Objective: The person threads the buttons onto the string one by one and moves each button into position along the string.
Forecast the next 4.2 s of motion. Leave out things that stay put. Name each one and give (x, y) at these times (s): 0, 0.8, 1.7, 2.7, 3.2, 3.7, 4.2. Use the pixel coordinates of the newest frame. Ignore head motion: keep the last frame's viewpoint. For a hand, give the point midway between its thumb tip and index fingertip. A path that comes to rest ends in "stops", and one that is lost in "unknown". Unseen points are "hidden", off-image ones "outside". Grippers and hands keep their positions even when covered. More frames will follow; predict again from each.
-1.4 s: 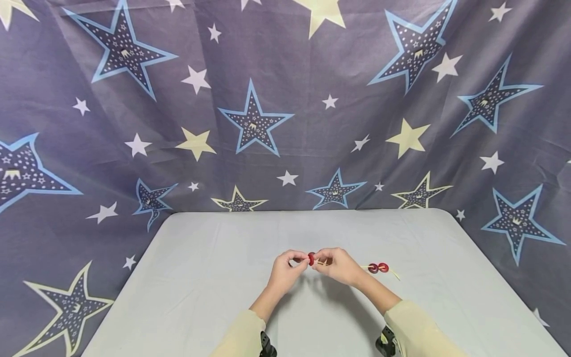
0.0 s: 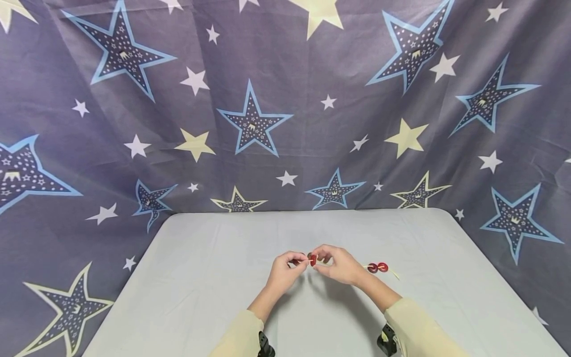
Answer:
bright red button: (313, 260) (319, 262) (324, 262) (330, 261) (335, 261) (340, 262) (346, 263)
right hand: (306, 261) (313, 261) (319, 261) (325, 261) (330, 260) (335, 262) (340, 263)

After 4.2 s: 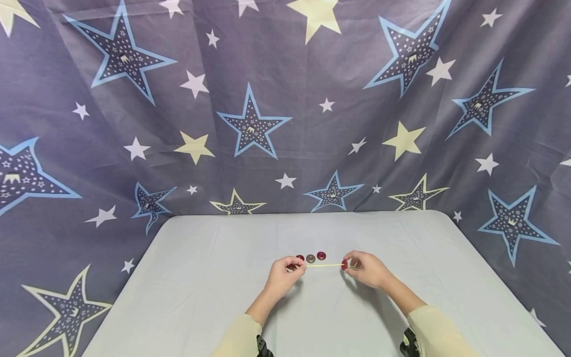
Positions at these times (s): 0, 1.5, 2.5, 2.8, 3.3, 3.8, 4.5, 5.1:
bright red button: (344, 265) (355, 267) (360, 267) stops
right hand: (339, 265) (350, 268) (354, 267) (356, 267) (358, 267) (359, 268) (354, 261) (328, 258)

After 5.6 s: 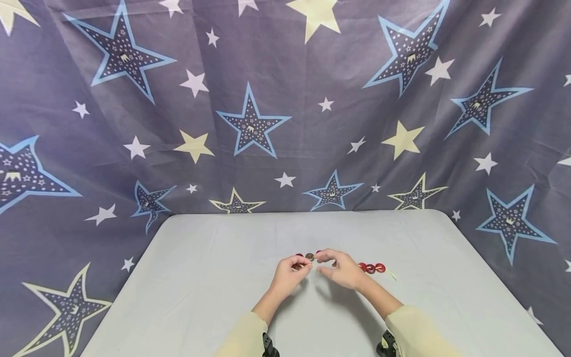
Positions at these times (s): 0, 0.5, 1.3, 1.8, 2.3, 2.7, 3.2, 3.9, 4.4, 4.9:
left hand: (306, 264) (305, 265) (299, 262) (292, 260) (294, 258) stops

